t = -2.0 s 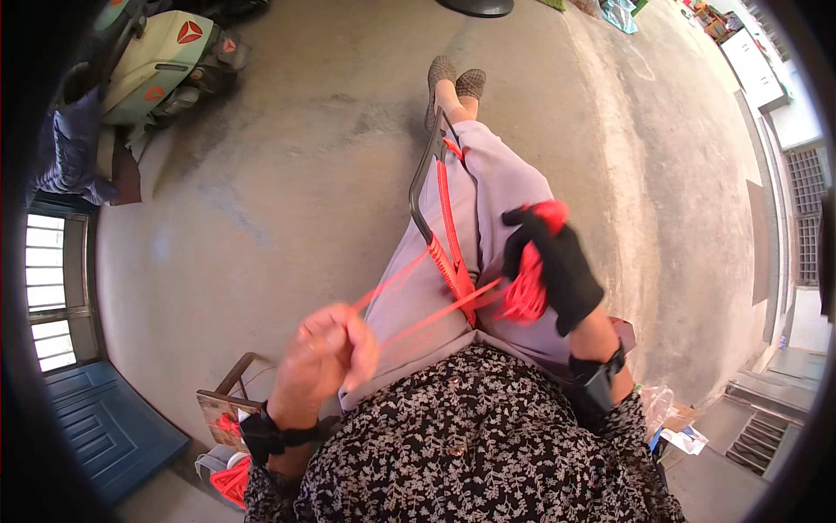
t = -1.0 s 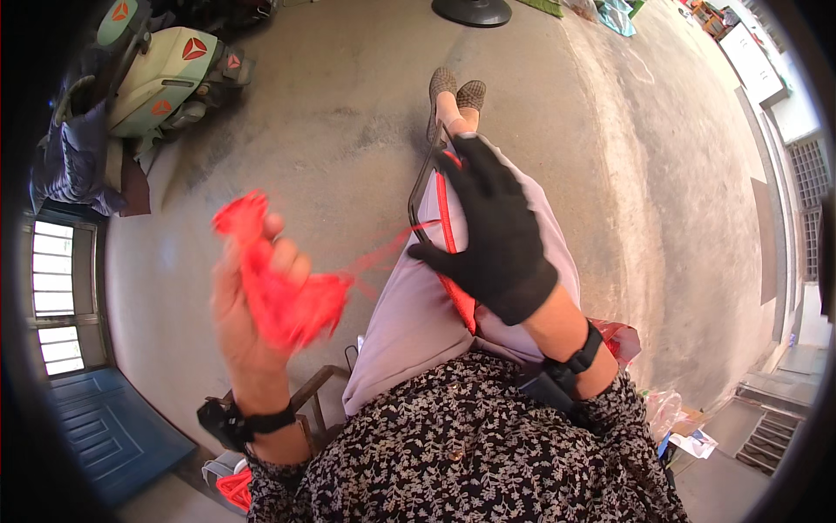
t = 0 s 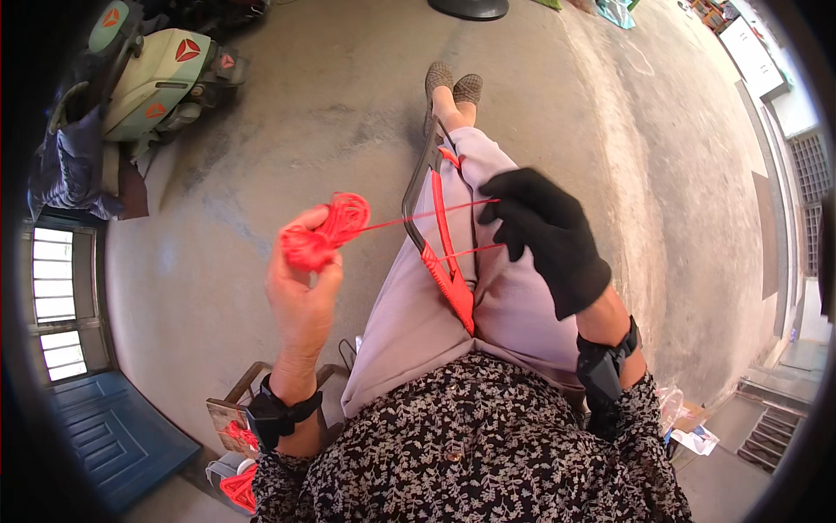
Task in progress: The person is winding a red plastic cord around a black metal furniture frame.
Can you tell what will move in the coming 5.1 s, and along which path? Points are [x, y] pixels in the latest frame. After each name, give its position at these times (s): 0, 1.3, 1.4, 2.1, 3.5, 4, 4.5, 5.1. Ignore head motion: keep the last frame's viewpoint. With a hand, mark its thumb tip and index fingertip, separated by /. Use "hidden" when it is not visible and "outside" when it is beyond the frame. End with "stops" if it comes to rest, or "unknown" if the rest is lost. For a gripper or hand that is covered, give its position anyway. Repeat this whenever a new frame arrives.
red plastic cord bundle: [325, 231] [466, 267] [476, 268] [488, 226] [396, 256] [353, 221] [468, 210] [562, 283]
black metal furniture frame, partly red-wrapped: [435, 220] [416, 231] [415, 235] [428, 218] stops
left hand: [342, 254]/[323, 217] [371, 316]/[384, 325] [372, 324]/[385, 333] [381, 249]/[393, 215] [437, 266]/[418, 248] [359, 240]/[354, 217] [400, 255]/[389, 214] [287, 300]/[341, 300]
right hand: [505, 216]/[487, 195] [452, 242]/[453, 247] [462, 238]/[460, 249] [495, 235]/[498, 201] [524, 386]/[494, 397] [457, 243]/[463, 207] [492, 205]/[493, 165] [577, 269]/[548, 234]

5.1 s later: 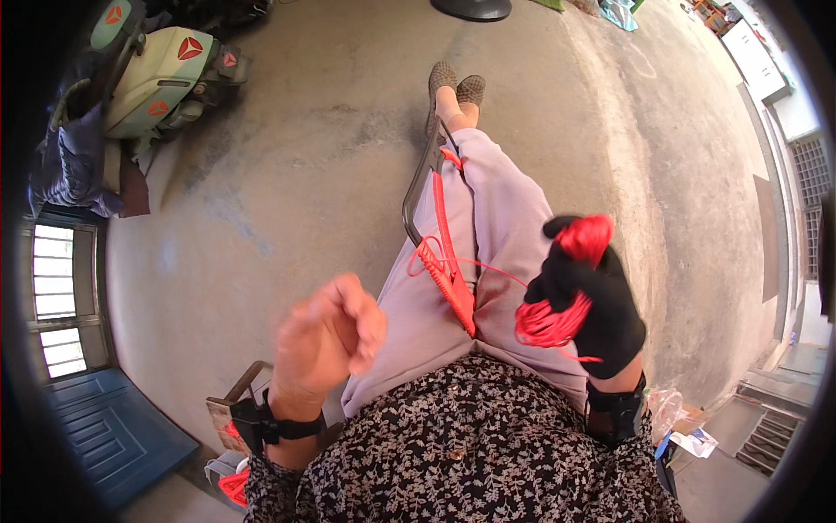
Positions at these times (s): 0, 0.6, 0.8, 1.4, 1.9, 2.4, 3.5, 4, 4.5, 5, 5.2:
red plastic cord bundle: [564, 288] [485, 281] [439, 286] [453, 290] [442, 294] [508, 312] [366, 234] [250, 309] [395, 273] [360, 237] [436, 230]
black metal furniture frame, partly red-wrapped: [435, 220] [430, 221] [426, 218] [414, 224] [405, 222] [419, 221] stops
left hand: [288, 303]/[343, 303] [306, 294]/[348, 284] [340, 330]/[361, 320] [359, 283]/[370, 268] [385, 273]/[393, 257] [378, 322]/[396, 338] [331, 237]/[348, 219] [205, 272]/[249, 273] [425, 275]/[412, 258] [351, 251]/[358, 217] [406, 263]/[397, 223]
right hand: [580, 274]/[550, 238] [464, 297]/[468, 269] [431, 296]/[441, 273] [437, 312]/[451, 280] [433, 323]/[445, 285] [516, 288]/[502, 269] [455, 256]/[468, 190] [442, 371]/[437, 353] [475, 354]/[477, 354] [432, 249]/[422, 216] [446, 231]/[447, 189]

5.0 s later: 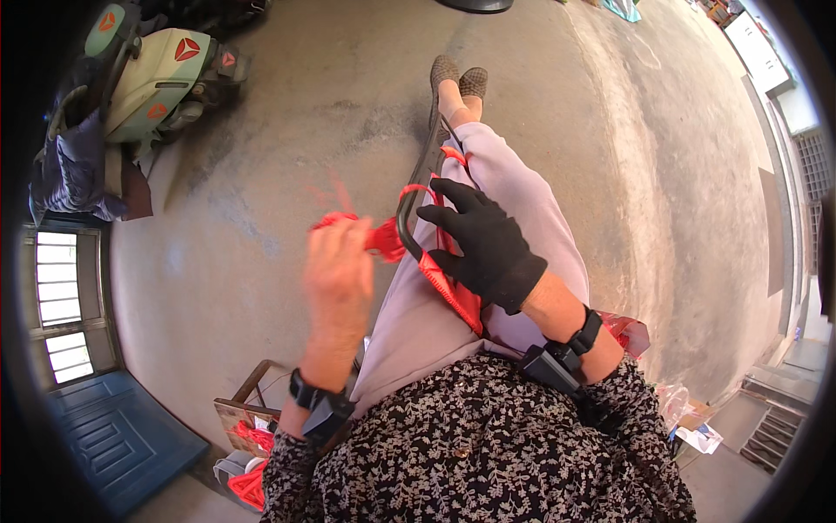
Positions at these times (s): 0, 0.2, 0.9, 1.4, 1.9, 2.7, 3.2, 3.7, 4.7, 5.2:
red plastic cord bundle: [368, 235] [445, 227] [489, 271] [633, 204] [440, 244] [170, 352] [390, 279] [350, 215] [563, 296] [444, 284]
left hand: [359, 249]/[366, 215] [415, 261]/[405, 221] [368, 310]/[384, 323] [366, 324]/[378, 348] [425, 263]/[432, 237] [128, 321]/[138, 315] [441, 267]/[425, 254] [340, 237]/[333, 205] [314, 298]/[361, 280] [331, 359]/[348, 351]
right hand: [442, 247]/[431, 213] [456, 228]/[456, 186] [483, 244]/[463, 251] [662, 181]/[639, 168] [458, 257]/[456, 223] [434, 321]/[427, 311] [565, 432]/[521, 440] [479, 234]/[483, 194] [577, 273]/[530, 262] [434, 299]/[454, 279]

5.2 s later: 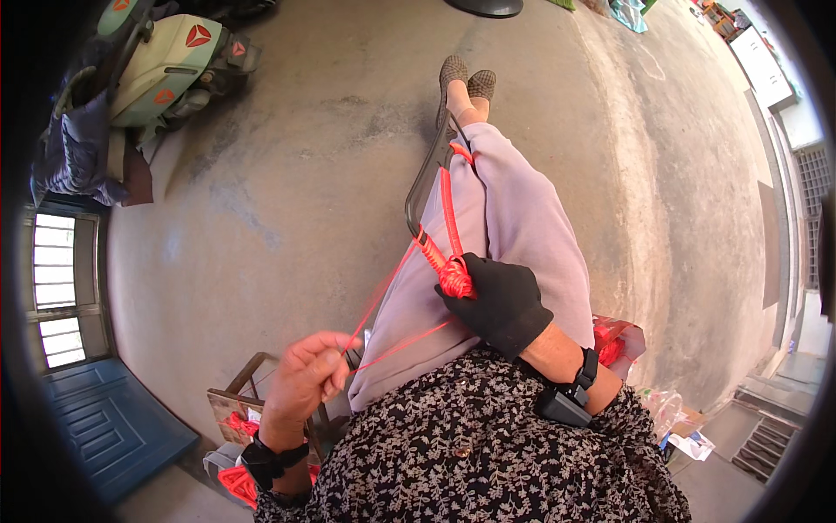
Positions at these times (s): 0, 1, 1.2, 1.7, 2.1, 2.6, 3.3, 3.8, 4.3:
red plastic cord bundle: [455, 277] [458, 288] [459, 281] [482, 280] [536, 217] [407, 225] [242, 275] [419, 255] [396, 229]
black metal furniture frame, partly red-wrapped: [439, 212] [444, 216] [444, 209] [451, 213] [449, 210] [449, 210] [449, 210] [454, 211] [454, 204]
left hand: [335, 347]/[353, 339] [424, 267]/[422, 232] [418, 258]/[425, 235] [404, 315]/[426, 308] [417, 236]/[422, 198] [363, 222]/[375, 202] [205, 250]/[230, 221] [453, 256]/[434, 234] [388, 244]/[388, 219]
right hand: [444, 292]/[464, 273] [447, 300]/[463, 283] [447, 295]/[465, 279] [464, 304]/[477, 284] [538, 234]/[542, 200] [488, 234]/[508, 176] [482, 358]/[475, 340] [498, 370]/[492, 368] [450, 247]/[442, 210]

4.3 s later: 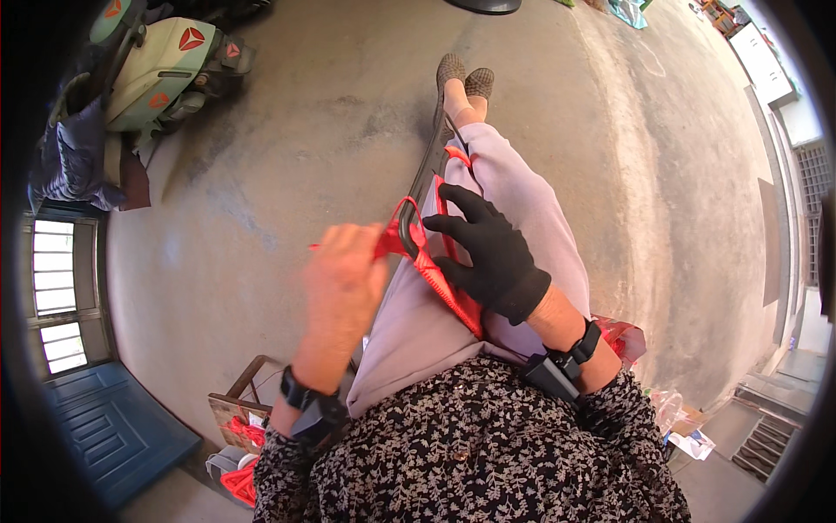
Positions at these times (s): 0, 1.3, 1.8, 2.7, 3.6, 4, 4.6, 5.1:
red plastic cord bundle: [385, 241] [552, 309] [484, 288] [387, 233] [409, 261] [323, 225] [515, 199] [474, 216]
black metal furniture frame, partly red-wrapped: [431, 220] [431, 220] [433, 225] [434, 227] [447, 222] stops
left hand: [378, 255]/[377, 231] [357, 268]/[393, 277] [364, 366]/[382, 377] [354, 236]/[368, 217] [443, 276]/[425, 256] [346, 246]/[328, 214] [394, 264]/[395, 227] [431, 270]/[443, 254]
right hand: [441, 257]/[431, 220] [577, 282]/[510, 272] [494, 236]/[459, 248] [463, 257]/[469, 199] [497, 349]/[487, 349] [501, 216]/[490, 200] [584, 171]/[543, 155] [514, 225]/[517, 199]

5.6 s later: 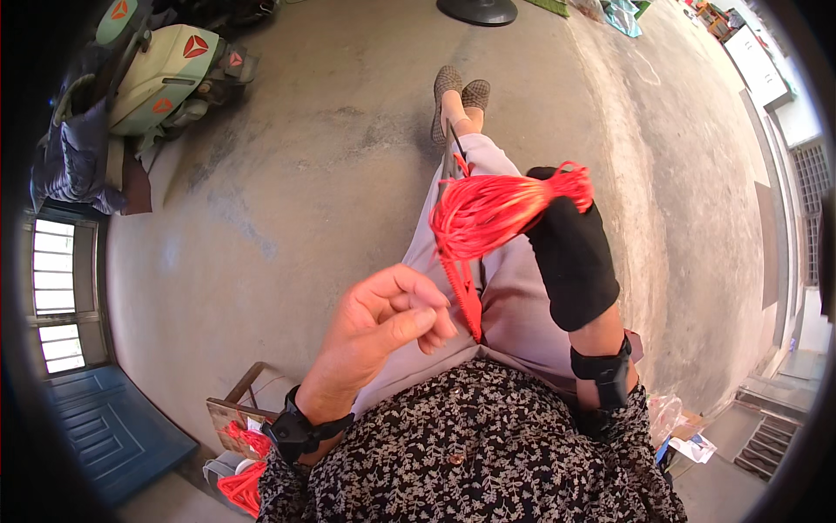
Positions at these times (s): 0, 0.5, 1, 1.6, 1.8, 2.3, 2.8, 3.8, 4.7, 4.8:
red plastic cord bundle: [507, 207] [548, 286] [494, 286] [609, 235] [516, 238] [408, 249] [221, 320] [334, 221] [609, 324] [550, 284]
left hand: [423, 307]/[432, 294] [297, 268]/[351, 255] [368, 339]/[381, 347] [362, 303]/[383, 290] [385, 258]/[396, 224] [414, 264]/[425, 248] [149, 297]/[184, 241] [348, 238]/[341, 213] [346, 269]/[421, 242] [333, 276]/[385, 261]
right hand: [543, 201]/[531, 180] [537, 270]/[526, 248] [497, 242]/[484, 238] [626, 199]/[604, 183] [505, 250]/[511, 206] [443, 254]/[441, 224] [391, 269]/[384, 205] [478, 225]/[478, 198] [613, 294]/[576, 280] [532, 280]/[521, 269]

